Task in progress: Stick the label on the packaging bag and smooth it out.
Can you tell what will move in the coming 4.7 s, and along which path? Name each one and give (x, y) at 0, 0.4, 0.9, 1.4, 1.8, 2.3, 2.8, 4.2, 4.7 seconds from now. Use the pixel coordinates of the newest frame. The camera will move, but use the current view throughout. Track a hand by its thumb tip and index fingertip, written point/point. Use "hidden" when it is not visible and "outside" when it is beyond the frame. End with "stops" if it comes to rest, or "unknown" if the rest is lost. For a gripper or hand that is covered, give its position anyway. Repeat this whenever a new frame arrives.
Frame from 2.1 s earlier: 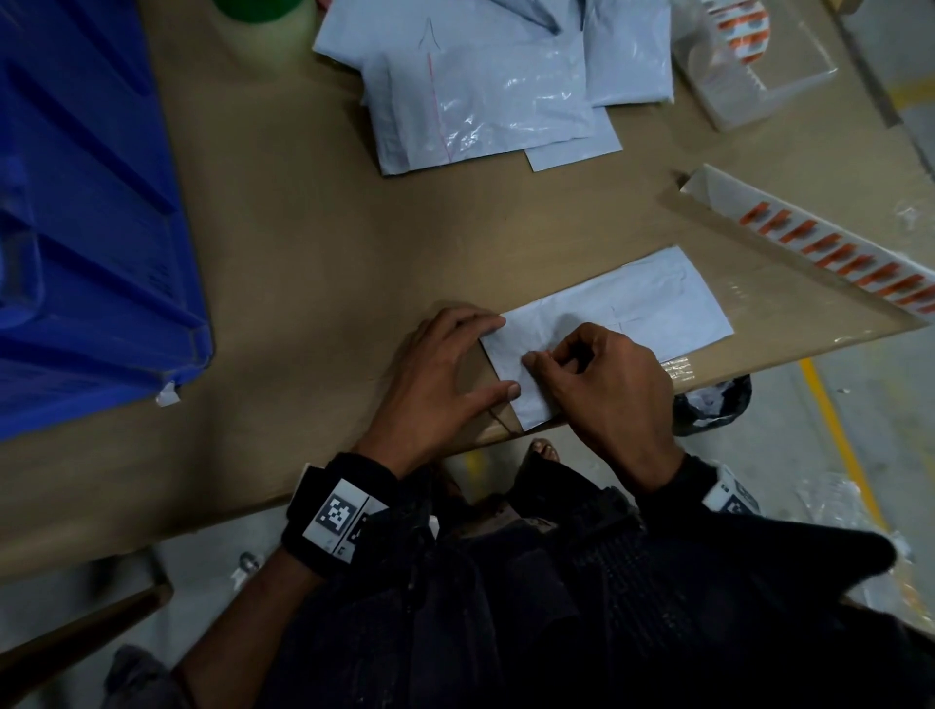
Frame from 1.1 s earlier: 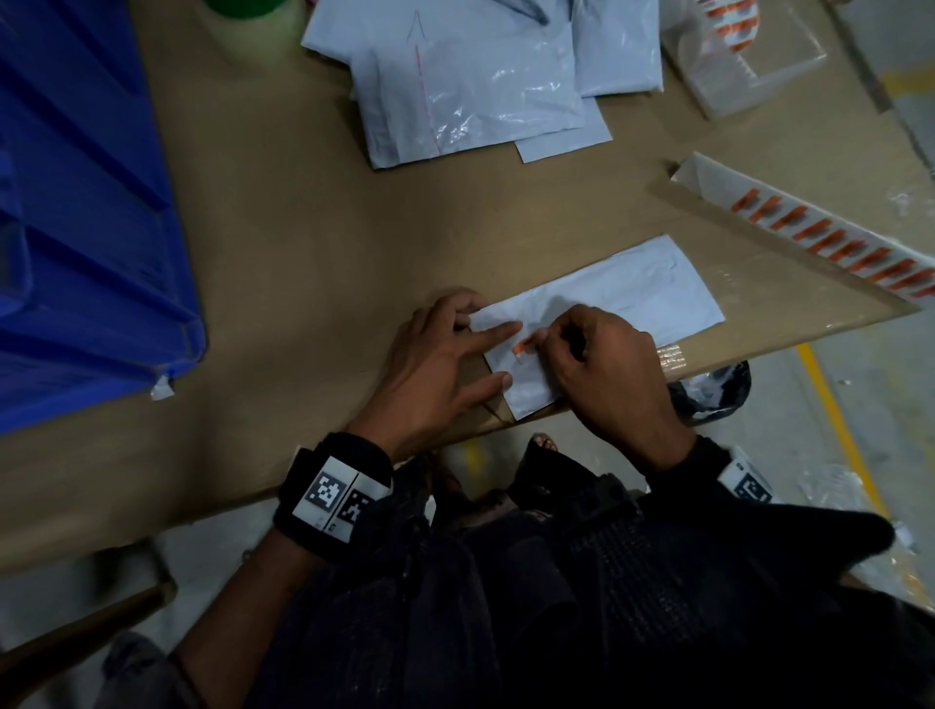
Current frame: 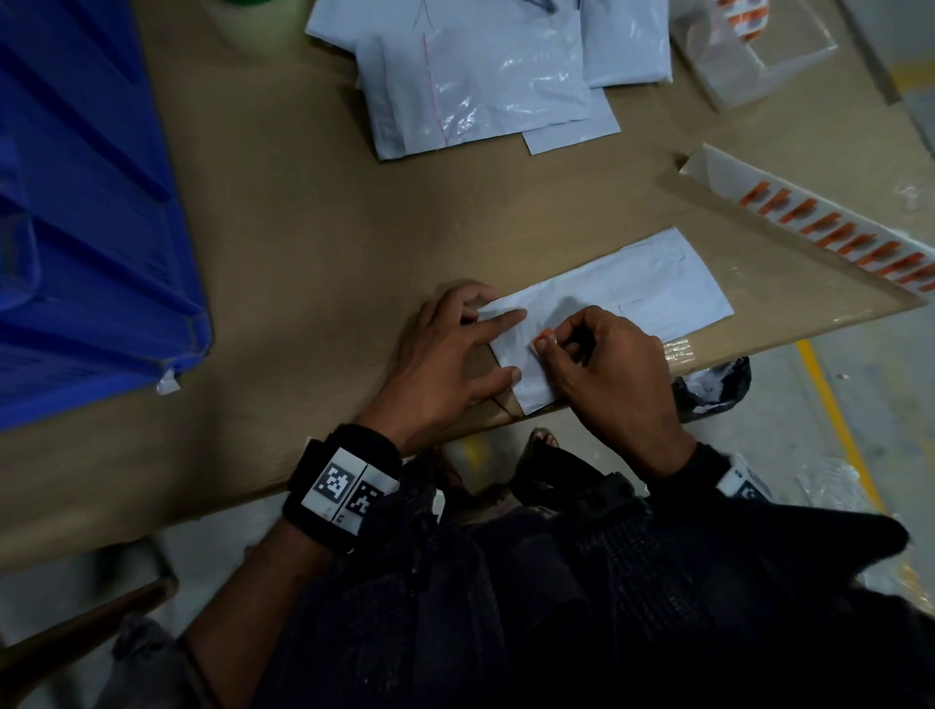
right hand: (538, 333)/(557, 350) (541, 330)/(566, 352) (552, 330)/(573, 352) (541, 336)/(567, 359) (539, 337)/(568, 353) (540, 332)/(586, 339) (559, 327)/(582, 332) (541, 343)/(583, 332) (569, 359)/(565, 312)

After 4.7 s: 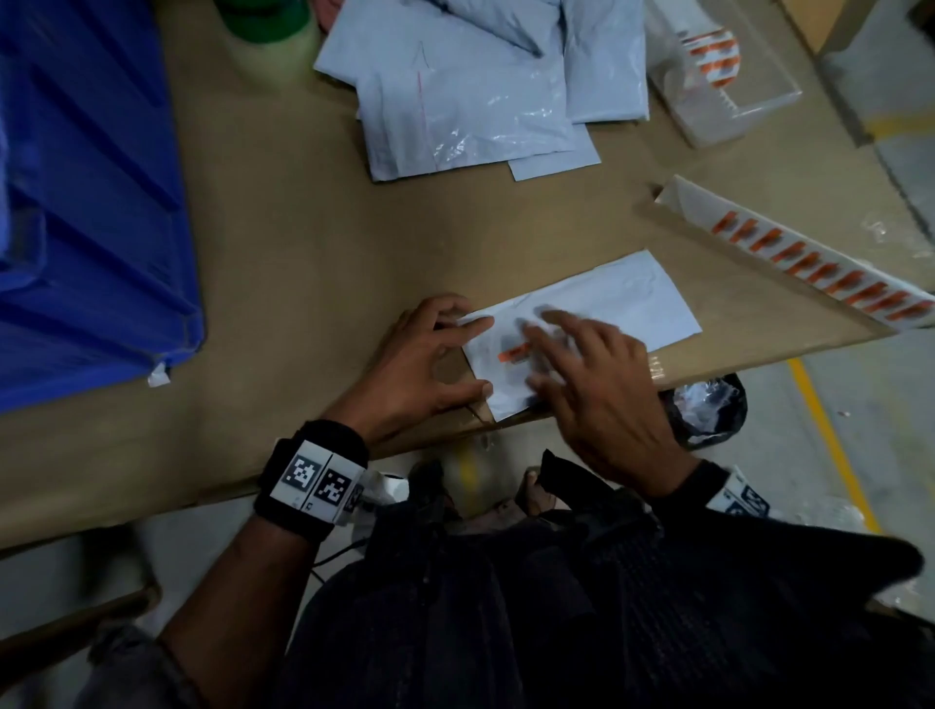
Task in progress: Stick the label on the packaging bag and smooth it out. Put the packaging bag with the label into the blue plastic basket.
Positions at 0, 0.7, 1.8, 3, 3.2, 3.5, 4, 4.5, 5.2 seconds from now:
white packaging bag: (579, 330) (582, 328) (585, 327) (594, 351) (592, 405) (418, 317) outside outside outside
small orange label: (514, 354) hidden hidden (538, 378) (543, 431) (358, 326) hidden hidden outside
left hand: (488, 389)/(486, 324) (505, 392)/(474, 326) (509, 399)/(473, 329) (453, 336)/(435, 276) (422, 298)/(418, 241) (34, 138)/(48, 83) outside outside outside
right hand: (539, 368)/(538, 324) (528, 414)/(518, 349) (543, 431)/(526, 353) (596, 422)/(571, 319) (621, 441)/(576, 369) (415, 378)/(414, 322) outside outside outside

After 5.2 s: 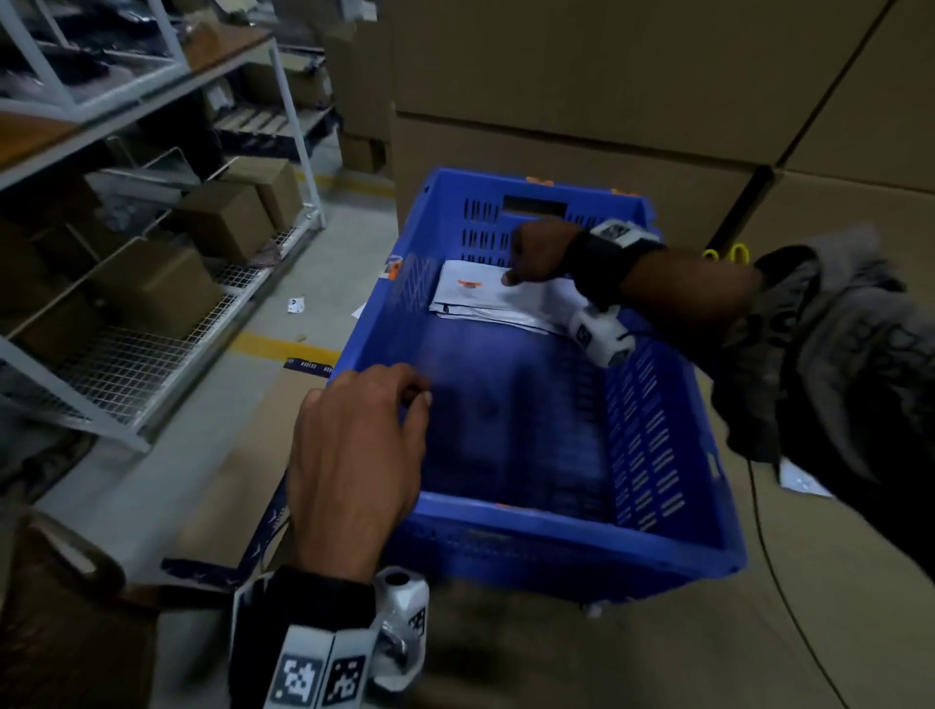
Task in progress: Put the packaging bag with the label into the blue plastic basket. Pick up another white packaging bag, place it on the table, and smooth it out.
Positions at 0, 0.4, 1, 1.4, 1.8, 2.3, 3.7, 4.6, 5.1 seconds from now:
white packaging bag: (804, 477) (804, 477) (882, 464) (849, 443) outside outside outside outside outside
left hand: (427, 394)/(431, 389) (441, 398)/(439, 394) outside/(834, 572) (906, 693)/(829, 568) (902, 690)/(820, 568) (803, 615)/(788, 545) outside outside/(922, 694) outside
right hand: (498, 281)/(525, 268) (637, 377)/(618, 351) (929, 520)/outside (897, 495)/(898, 425) outside outside outside outside outside

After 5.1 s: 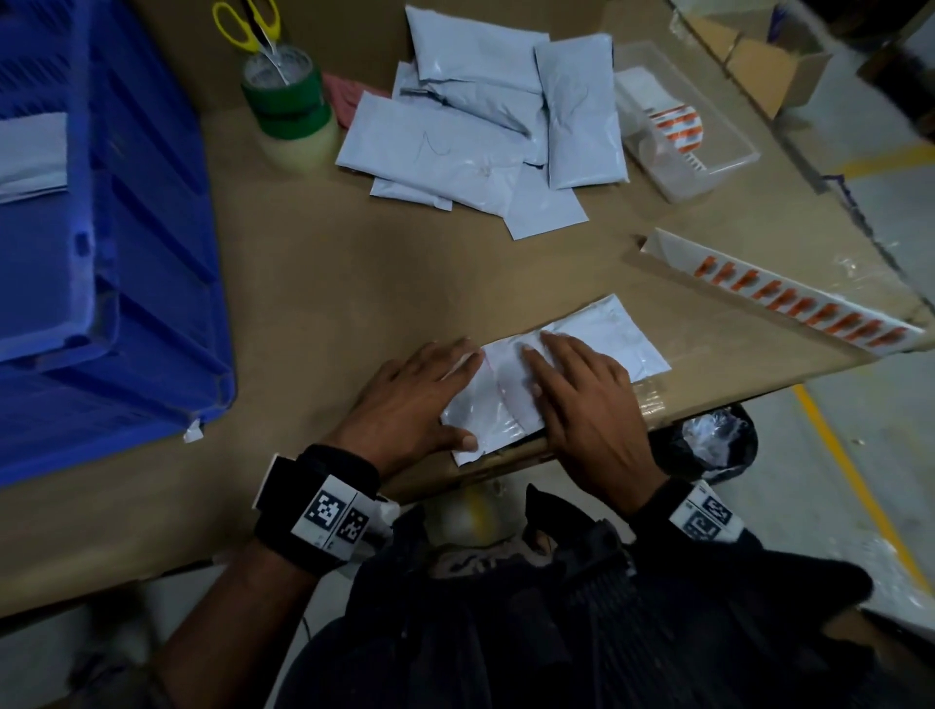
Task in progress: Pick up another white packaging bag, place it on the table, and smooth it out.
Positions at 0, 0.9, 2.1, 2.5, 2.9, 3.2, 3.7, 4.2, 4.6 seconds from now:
white packaging bag: (552, 377) (545, 371) (549, 371) (550, 373) (543, 375) (536, 367) (542, 361) (548, 354) (544, 361)
left hand: (482, 430)/(480, 345) (478, 436)/(459, 355) (506, 445)/(508, 353) (492, 454)/(502, 357) (470, 428)/(489, 351) (441, 364)/(479, 331) (482, 423)/(467, 355) (481, 426)/(456, 349) (483, 427)/(454, 350)
right hand: (540, 383)/(533, 346) (509, 434)/(515, 375) (519, 411)/(521, 366) (524, 416)/(521, 368) (523, 424)/(504, 381) (515, 418)/(504, 376) (506, 410)/(505, 356) (515, 378)/(507, 347) (499, 391)/(490, 344)

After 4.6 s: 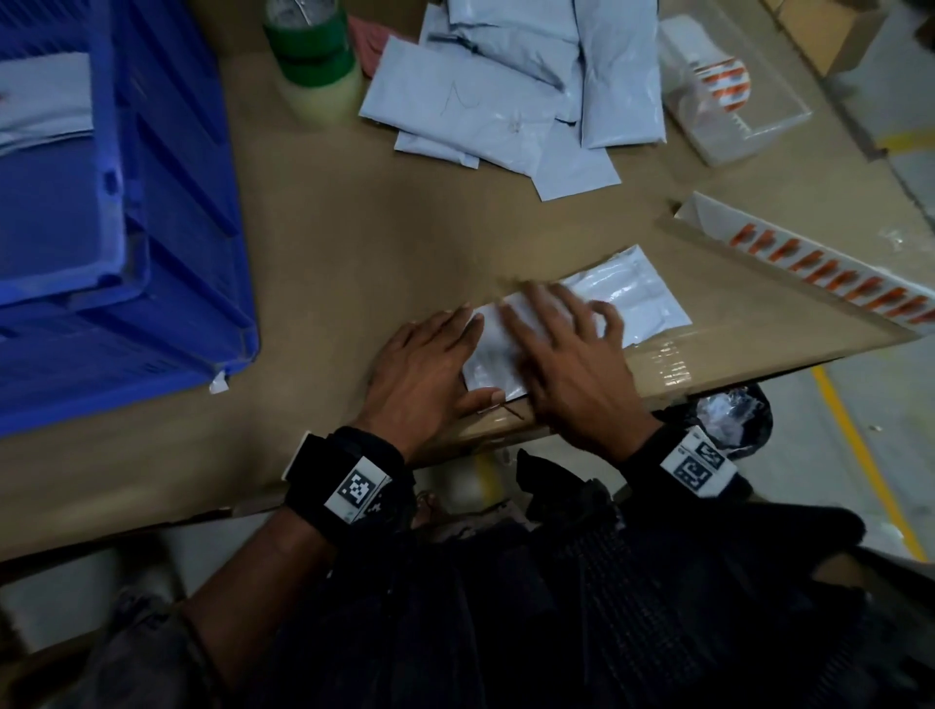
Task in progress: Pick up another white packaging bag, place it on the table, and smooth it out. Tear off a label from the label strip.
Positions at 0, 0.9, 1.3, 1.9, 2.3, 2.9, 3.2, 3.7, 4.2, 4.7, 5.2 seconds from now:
white packaging bag: (570, 326) (570, 322) (567, 324) (566, 322) (565, 324) (565, 327) (566, 327) (565, 328) (546, 333) (538, 345) (538, 345)
strip of orange labels: (815, 266) (815, 266) (815, 266) (815, 266) (815, 266) (815, 266) (815, 266) (815, 266) (815, 266) (835, 267) (829, 179)
left hand: (505, 390)/(477, 312) (492, 401)/(459, 315) (493, 400)/(459, 312) (493, 400)/(467, 310) (493, 402)/(465, 311) (490, 403)/(463, 310) (488, 402)/(461, 312) (490, 403)/(463, 312) (492, 395)/(464, 307) (628, 236)/(625, 232) (791, 127)/(827, 77)
right hand: (522, 355)/(515, 307) (529, 356)/(522, 310) (524, 358)/(511, 320) (544, 370)/(527, 358) (539, 387)/(523, 368) (509, 377)/(503, 335) (501, 382)/(503, 332) (516, 390)/(509, 340) (660, 293)/(652, 283) (765, 248)/(774, 207) (825, 170)/(805, 150)

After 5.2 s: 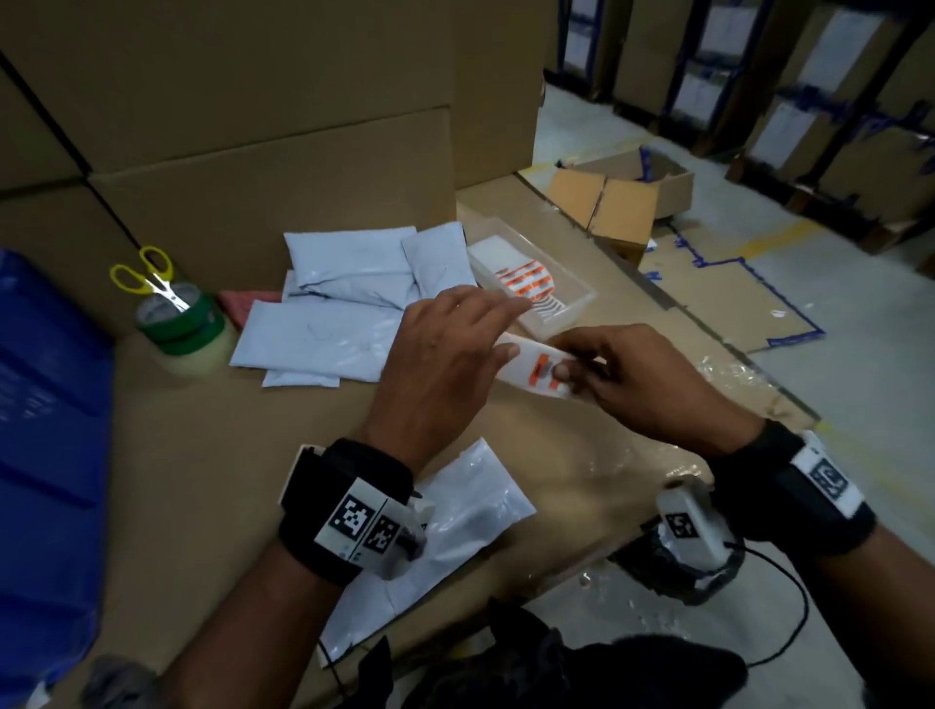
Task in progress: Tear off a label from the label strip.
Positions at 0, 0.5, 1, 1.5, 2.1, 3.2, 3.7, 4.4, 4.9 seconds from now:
strip of orange labels: (562, 376) (539, 286) (496, 298) (417, 383) (386, 421) (358, 432) (379, 369) (355, 401) (359, 417)
left hand: (507, 352)/(519, 314) (449, 327)/(452, 333) (399, 358)/(410, 353) (308, 349)/(324, 288) (252, 318)/(280, 287) (299, 286)/(298, 243) (277, 265)/(264, 193) (276, 287)/(255, 263) (270, 293)/(257, 257)
right hand: (561, 367)/(542, 354) (514, 325)/(516, 316) (459, 353)/(463, 306) (436, 353)/(427, 328) (402, 368)/(393, 339) (366, 344)/(368, 312) (384, 286)/(370, 263) (342, 301)/(349, 301) (338, 308)/(342, 315)

